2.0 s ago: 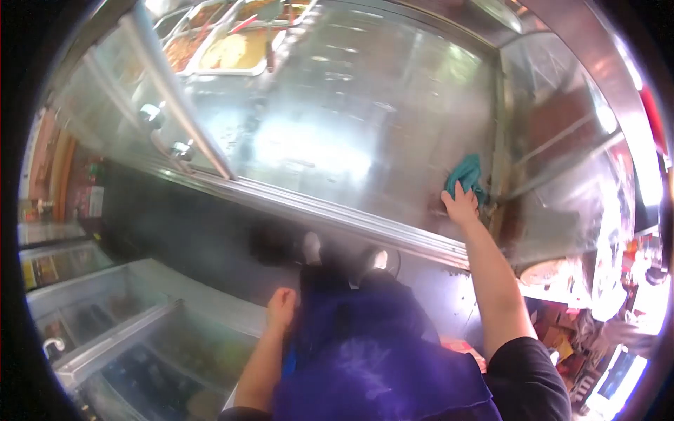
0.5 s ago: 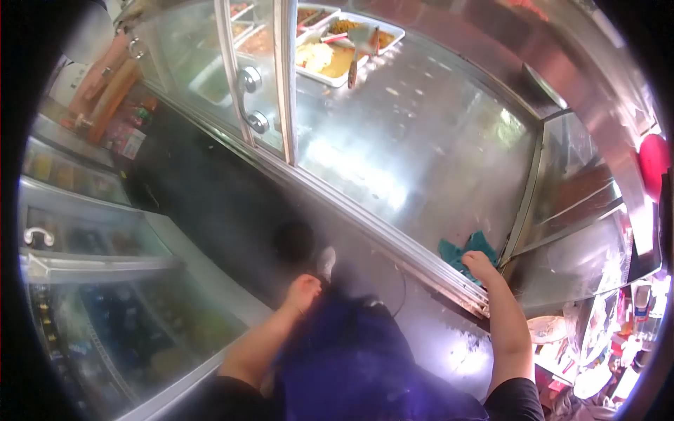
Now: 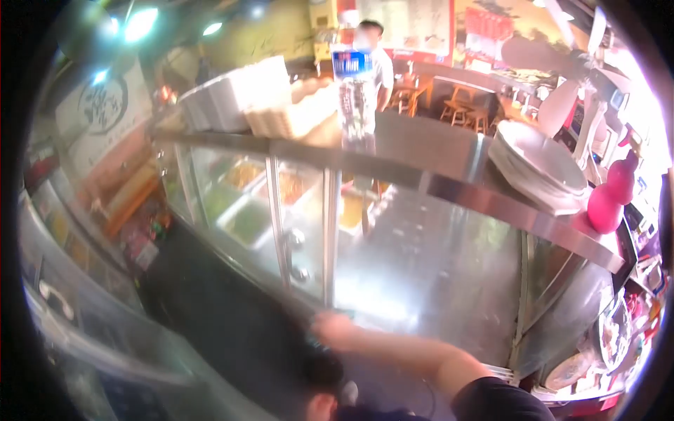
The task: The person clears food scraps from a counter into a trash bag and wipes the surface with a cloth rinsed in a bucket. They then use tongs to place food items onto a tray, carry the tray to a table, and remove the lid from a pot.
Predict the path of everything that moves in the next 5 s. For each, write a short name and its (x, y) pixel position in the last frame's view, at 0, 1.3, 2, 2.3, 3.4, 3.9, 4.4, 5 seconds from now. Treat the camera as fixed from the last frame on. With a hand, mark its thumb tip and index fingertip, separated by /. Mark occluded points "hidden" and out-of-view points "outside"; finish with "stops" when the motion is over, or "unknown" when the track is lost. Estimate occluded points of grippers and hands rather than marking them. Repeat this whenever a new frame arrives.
teal cleaning cloth: (315, 337) (494, 394) (480, 384) (499, 190) (444, 138) stops
left hand: (331, 396)/(332, 398) (495, 414)/(500, 380) (456, 371)/(480, 368) (343, 361)/(361, 336) (297, 268)/(295, 254) (297, 255)/(292, 248) (334, 299)/(311, 289) (362, 357)/(340, 351)
right hand: (324, 339)/(318, 332) (503, 403)/(508, 390) (471, 402)/(494, 374) (505, 215)/(522, 161) (425, 397)/(430, 390) outside (563, 406)/(563, 406) (587, 379)/(582, 384)

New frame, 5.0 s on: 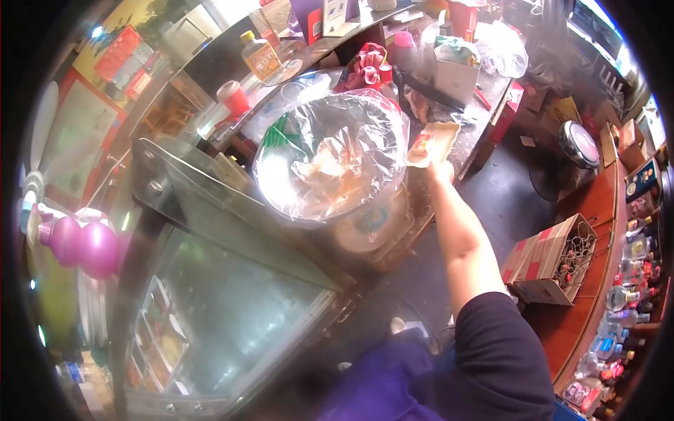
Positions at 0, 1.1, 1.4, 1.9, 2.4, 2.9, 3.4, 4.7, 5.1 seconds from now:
beige rectangular serving tray: (433, 144) (321, 352) outside outside outside outside (268, 394) (489, 154) (488, 155)
sliding glass door with chrome handle: (173, 404) (173, 404) (173, 404) (169, 396) (169, 384) (205, 340) (212, 302) hidden hidden
black strap-like bag: hidden hidden hidden hidden hidden hidden hidden (450, 51) (472, 43)
left hand: (253, 409)/(251, 415) (299, 372)/(306, 358) outside outside outside outside (258, 396)/(255, 390) (475, 182)/(469, 183) (479, 189)/(472, 189)
right hand: (435, 156)/(438, 164) (365, 345)/(368, 344) outside/(263, 413) (206, 420)/(203, 419) (213, 413)/(211, 408) (275, 347)/(276, 345) (291, 353)/(287, 347) (437, 124)/(438, 122) (474, 122)/(468, 112)

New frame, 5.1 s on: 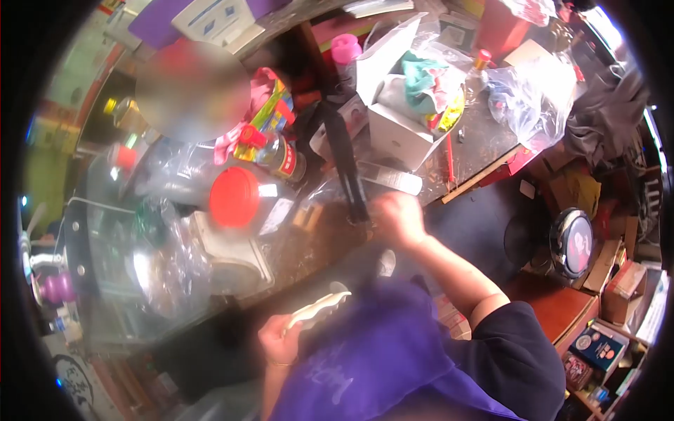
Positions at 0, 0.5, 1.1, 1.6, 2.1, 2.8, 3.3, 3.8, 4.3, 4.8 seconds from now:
beige rectangular serving tray: (318, 307) (314, 312) (300, 318) (308, 308) (306, 309) (301, 311) (303, 310) (303, 312) (273, 345) (203, 396)
white remote control: (390, 178) (390, 178) (390, 178) (377, 178) (362, 154) (353, 143) (349, 134) (349, 143) (374, 186) hidden
black strap-like bag: (344, 163) (316, 175) (316, 175) (316, 175) (316, 175) (316, 175) (316, 175) (316, 175) hidden hidden
left hand: (299, 323)/(293, 320) (295, 329)/(288, 324) (285, 334)/(279, 330) (288, 322)/(280, 319) (286, 324)/(277, 320) (284, 325)/(276, 322) (285, 326)/(278, 321) (286, 329)/(278, 324) (262, 355)/(259, 351) (202, 405)/(204, 397)
right hand: (382, 217)/(376, 205) (376, 181)/(378, 178) (355, 202)/(346, 191) (389, 198)/(391, 175) (380, 185)/(382, 164) (370, 173)/(377, 147) (369, 173)/(378, 141) (365, 179)/(387, 145) (381, 196)/(393, 173) (199, 367)/(183, 361)

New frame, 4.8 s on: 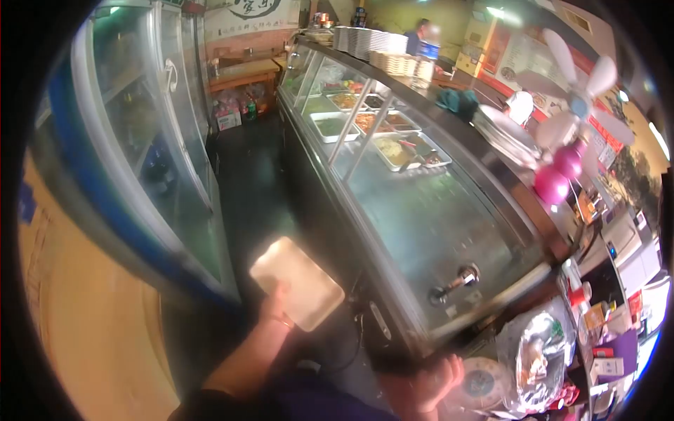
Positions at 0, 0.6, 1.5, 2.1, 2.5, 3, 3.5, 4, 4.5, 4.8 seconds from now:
beige rectangular serving tray: (297, 283) (245, 184) (272, 124) (286, 122) (296, 132) (302, 134) stops
plain sliding glass door: (332, 111) (332, 111) (332, 93) (316, 83) stops
metal serving spatula with dark handle: hidden hidden (379, 119) (379, 119) (410, 141) (398, 115) (371, 96) stops
metal tongs with red grip: hidden hidden hidden (396, 124) (396, 124) (396, 124) (396, 124) (396, 124) (407, 137) (409, 124)
left hand: (282, 279)/(289, 278) (231, 181)/(243, 178) (270, 120)/(271, 124) (282, 117)/(287, 122) (290, 128)/(296, 132) (293, 130)/(300, 135) stops
right hand: (425, 370)/(446, 359) (332, 188)/(344, 176) (332, 105)/(339, 114) (315, 99)/(329, 96) (406, 165)/(419, 165) (405, 145)/(411, 146) (391, 120)/(397, 121) (412, 135)/(421, 139) (414, 152)/(431, 152) (414, 144)/(428, 144)

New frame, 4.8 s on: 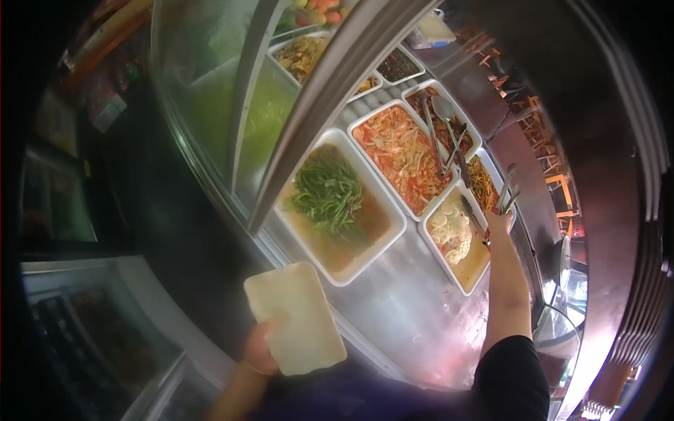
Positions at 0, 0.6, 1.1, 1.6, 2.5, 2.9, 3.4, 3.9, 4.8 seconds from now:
beige rectangular serving tray: (295, 318) (324, 263) (313, 273) (310, 263) (351, 211) (378, 241) (368, 248) (361, 250) (304, 288)
metal tongs with red grip: (503, 202) (352, 89) (337, 99) (332, 88) (373, 200) (411, 263) (403, 281) (396, 290) (408, 277)
left hand: (268, 322)/(287, 312) (304, 255)/(327, 249) (297, 257)/(318, 253) (287, 238)/(314, 240) (317, 172)/(351, 181) (346, 214)/(381, 223) (335, 220)/(366, 230) (329, 224)/(360, 229) (263, 266)/(307, 265)
right hand: (488, 214)/(506, 212) (353, 122)/(376, 105) (340, 126)/(360, 119) (343, 119)/(359, 117) (391, 250)/(410, 245) (411, 310)/(435, 301) (412, 322)/(439, 307) (435, 330)/(456, 306) (426, 312)/(443, 297)

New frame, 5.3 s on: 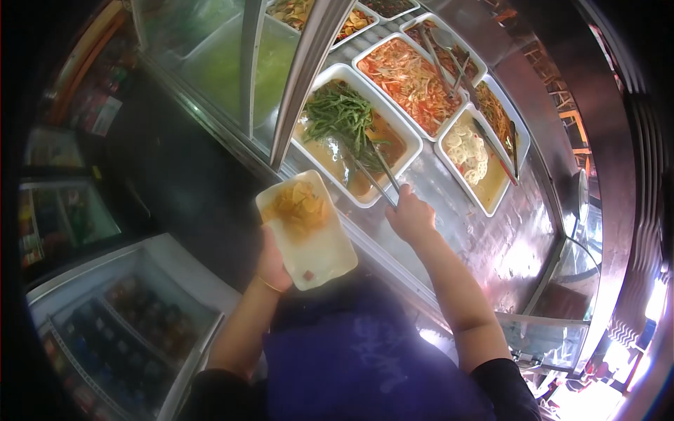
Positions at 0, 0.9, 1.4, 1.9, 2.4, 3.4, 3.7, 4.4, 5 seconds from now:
beige rectangular serving tray: (306, 229) (321, 213) (320, 219) (357, 146) (357, 113) (371, 133) (380, 146) (386, 161) (406, 169)
metal tongs with red grip: (371, 168) (384, 166) (384, 170) (429, 151) (394, 136) (497, 197) (491, 210) (480, 203) (493, 214)
left hand: (259, 222)/(302, 211) (276, 201)/(317, 195) (275, 206)/(317, 202) (318, 131)/(355, 131) (315, 86)/(351, 86) (331, 110)/(364, 112) (339, 121)/(370, 125) (347, 132)/(381, 139) (373, 136)/(407, 147)
right hand: (391, 209)/(406, 198) (408, 198)/(423, 181) (412, 205)/(420, 196) (449, 206)/(464, 199) (427, 181)/(439, 169) (495, 232)/(501, 233) (488, 223)/(488, 233) (476, 204)/(475, 215) (486, 206)/(485, 214)

